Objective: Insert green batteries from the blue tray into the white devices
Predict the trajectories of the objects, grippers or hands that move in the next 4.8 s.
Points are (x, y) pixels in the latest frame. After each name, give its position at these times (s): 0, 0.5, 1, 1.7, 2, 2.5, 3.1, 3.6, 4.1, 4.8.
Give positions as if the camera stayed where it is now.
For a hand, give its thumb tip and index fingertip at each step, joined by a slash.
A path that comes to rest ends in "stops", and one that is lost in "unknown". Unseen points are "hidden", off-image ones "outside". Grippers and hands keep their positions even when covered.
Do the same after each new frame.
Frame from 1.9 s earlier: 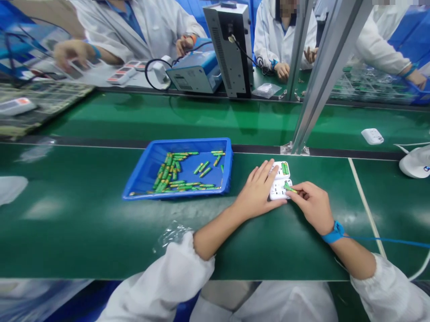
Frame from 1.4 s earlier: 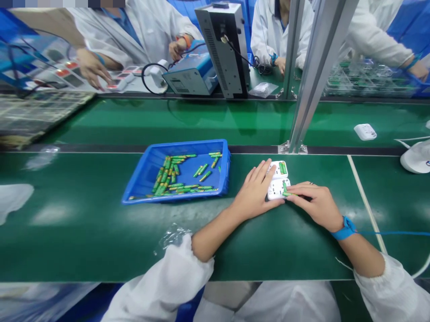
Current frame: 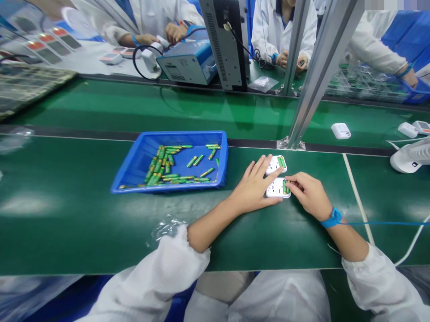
white device with orange trim: (277, 165) (276, 165) (277, 165) (301, 185) (330, 189) (371, 194) stops
white device with orange trim: (278, 188) (278, 188) (291, 186) (322, 180) (352, 189) (388, 190) stops
white device with orange trim: (341, 131) (341, 131) (341, 131) (341, 131) (341, 131) (341, 131) (325, 112) (334, 114) (343, 117) (290, 171)
white device with orange trim: (408, 130) (408, 130) (408, 130) (408, 130) (408, 130) (408, 130) (408, 130) (360, 117) (344, 119) (307, 174)
pair of green batteries: (286, 187) (286, 187) (296, 185) hidden hidden hidden hidden hidden hidden hidden
left hand: (281, 200)/(283, 169) (283, 199)/(282, 166) (270, 173)/(272, 158) (288, 189)/(300, 186) (316, 192)/(329, 190) (314, 190)/(325, 186) (271, 169)/(271, 159) (272, 170)/(273, 161) (274, 171)/(277, 164) (290, 184)/(295, 164)
right hand: (287, 183)/(283, 182) (292, 193)/(282, 179) (288, 193)/(293, 177) (302, 186)/(299, 174) (332, 191)/(330, 179) (335, 162)/(332, 154) (316, 123)/(327, 113) (353, 127)/(366, 123) (335, 125)/(348, 119) (300, 175)/(312, 158)

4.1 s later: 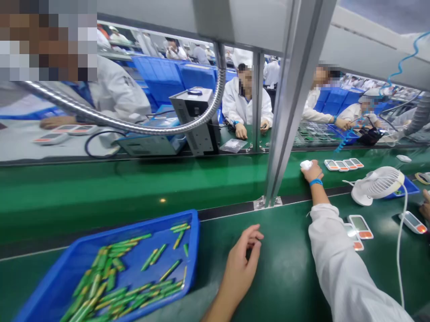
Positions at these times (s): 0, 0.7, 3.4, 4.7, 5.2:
white device with orange trim: (306, 165) (275, 239) hidden (234, 268) (239, 266)
white device with orange trim: (307, 166) (290, 236) (260, 275) stops
pair of green batteries: hidden hidden (161, 284) (256, 242) (257, 241)
left hand: (256, 240)/(259, 228) (275, 253)/(276, 228) (260, 272)/(259, 244) (245, 258)/(253, 248) (247, 258)/(252, 246)
right hand: (302, 168)/(310, 162) (283, 234)/(291, 209) (159, 293)/(161, 287) (262, 252)/(256, 245) (262, 247)/(254, 241)

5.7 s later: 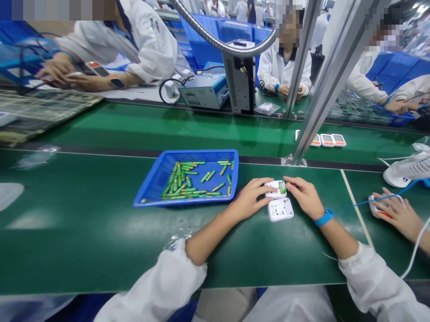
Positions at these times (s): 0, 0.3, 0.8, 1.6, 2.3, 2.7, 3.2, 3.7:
right hand: (286, 185)/(282, 180) (285, 187)/(278, 183) (295, 200)/(281, 181) (297, 195)/(283, 182) (292, 201)/(277, 185) (294, 192)/(287, 181) (285, 188)/(282, 180) (287, 186)/(285, 183)

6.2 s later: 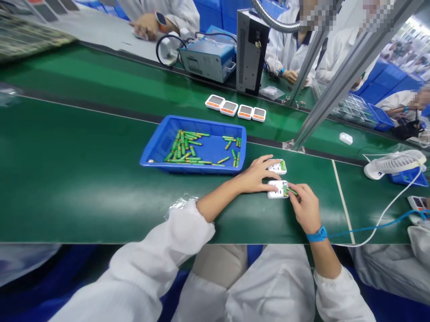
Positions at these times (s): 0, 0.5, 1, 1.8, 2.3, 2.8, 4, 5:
white device with orange trim: (277, 166) (277, 167) (279, 167) (279, 167) (279, 167) (280, 170) (353, 186) (353, 186)
white device with orange trim: (277, 189) (278, 189) (278, 189) (282, 194) (289, 197) (337, 187) (370, 196) (370, 196)
white device with orange trim: (346, 138) (346, 138) (346, 138) (346, 138) (346, 138) (346, 138) (346, 138) (330, 145)
pair of green batteries: (290, 191) (286, 189) (290, 189) (289, 195) (293, 200) hidden hidden hidden
left hand: (276, 191)/(280, 182) (276, 191)/(280, 183) (275, 196)/(282, 183) (278, 205)/(282, 188) (280, 204)/(291, 188) (270, 172)/(272, 161) (287, 181)/(290, 181) (288, 176)/(293, 176)
right hand: (291, 191)/(285, 184) (293, 199)/(280, 189) (299, 191)/(295, 187) (289, 202)/(284, 189) (286, 204)/(288, 190) (337, 199)/(331, 187) (323, 165)/(326, 159) (315, 149)/(323, 143)

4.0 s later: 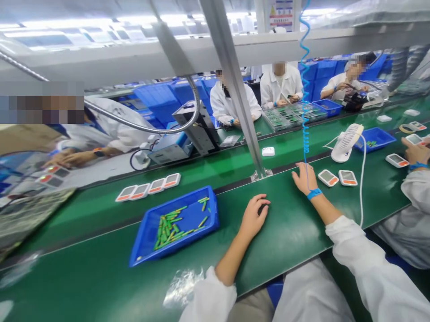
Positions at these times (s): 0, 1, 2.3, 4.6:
white device with orange trim: (268, 152) (274, 163) (244, 216) hidden
left hand: (266, 206)/(270, 204) (263, 203)/(267, 199) (266, 206)/(270, 193) (255, 203)/(251, 191)
right hand: (294, 172)/(295, 165) (281, 163)/(286, 154) (281, 189)/(274, 178) (192, 217)/(181, 218)

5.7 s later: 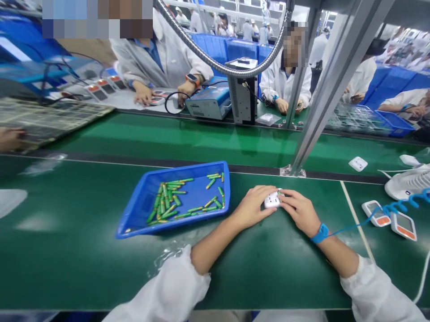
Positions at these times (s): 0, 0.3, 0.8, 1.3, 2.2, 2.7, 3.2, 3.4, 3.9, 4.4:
white device with orange trim: (272, 200) (274, 200) (277, 201) (277, 202) (279, 204) (281, 203) (321, 207) (360, 215) (356, 210) (351, 204)
white device: (358, 164) (358, 164) (358, 164) (358, 164) (358, 164) (358, 164) (358, 164) (358, 164) (312, 157) (355, 144)
pair of green batteries: (279, 193) (280, 196) (286, 198) (283, 199) (285, 203) (286, 202) hidden hidden hidden hidden
right hand: (282, 203)/(274, 199) (284, 203)/(277, 196) (286, 202)/(282, 191) (288, 198)/(282, 198) (288, 203)/(279, 197) (285, 205)/(284, 187) (321, 215)/(314, 199) (355, 228)/(347, 208) (301, 162)/(309, 151) (344, 145)/(349, 142)

